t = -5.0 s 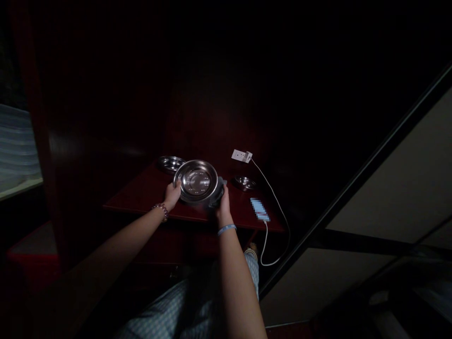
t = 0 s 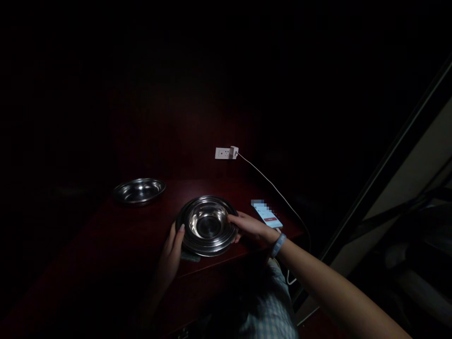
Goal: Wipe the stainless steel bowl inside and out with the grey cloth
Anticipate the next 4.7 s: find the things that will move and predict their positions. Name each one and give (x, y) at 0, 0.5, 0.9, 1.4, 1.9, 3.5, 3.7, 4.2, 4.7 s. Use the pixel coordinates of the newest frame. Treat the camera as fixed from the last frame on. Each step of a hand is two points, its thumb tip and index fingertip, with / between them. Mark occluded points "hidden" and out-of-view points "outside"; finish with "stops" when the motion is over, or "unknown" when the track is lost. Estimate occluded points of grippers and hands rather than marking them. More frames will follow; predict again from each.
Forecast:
stainless steel bowl: (207, 227) (206, 231) (208, 232) (204, 229) (230, 189) (237, 185) stops
small stainless steel bowl: (208, 222) (207, 226) (209, 227) (205, 224) (230, 186) (237, 183) stops
left hand: (181, 224)/(185, 217) (181, 224)/(181, 217) (183, 226)/(181, 215) (175, 223)/(177, 216) (205, 240)/(209, 231) (165, 198)/(167, 190) (152, 192)/(151, 185) (148, 199)/(145, 201) (150, 198)/(142, 200)

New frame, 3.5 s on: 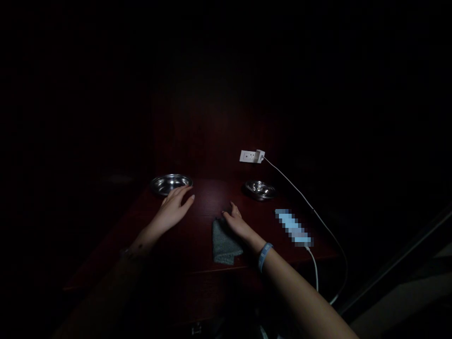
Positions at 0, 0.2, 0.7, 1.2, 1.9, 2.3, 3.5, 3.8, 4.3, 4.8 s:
grey cloth: (225, 241) (225, 241) (225, 241) (225, 241) (225, 241) (225, 241) (225, 241) (225, 241) (235, 235) (231, 226)
stainless steel bowl: (171, 184) (171, 184) (172, 185) (174, 187) (211, 179) (236, 208) (218, 189) (207, 186) (214, 191) (216, 194)
left hand: (192, 196)/(193, 189) (180, 188)/(180, 182) (176, 194)/(173, 196) (178, 194)/(172, 195) (207, 191)/(204, 194) (219, 220)/(222, 225) (206, 197)/(207, 192) (198, 195)/(198, 187) (199, 196)/(201, 192) (201, 196)/(202, 192)
right hand: (221, 212)/(227, 202) (207, 225)/(214, 214) (210, 226)/(213, 218) (209, 228)/(211, 220) (225, 222)/(224, 214) (262, 199)/(236, 202) unknown

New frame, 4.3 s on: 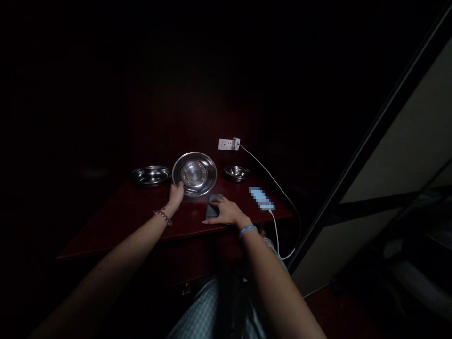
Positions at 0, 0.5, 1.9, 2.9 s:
grey cloth: (214, 207) (211, 200) (209, 194) (200, 197)
stainless steel bowl: (194, 174) (196, 176) (206, 187) (209, 187)
left hand: (182, 181)/(183, 178) (183, 181)/(185, 178) (195, 182)/(196, 184) (197, 183)/(193, 179)
right hand: (203, 223)/(207, 205) (201, 207)/(202, 210) (201, 210)/(201, 202) (192, 213)/(191, 197)

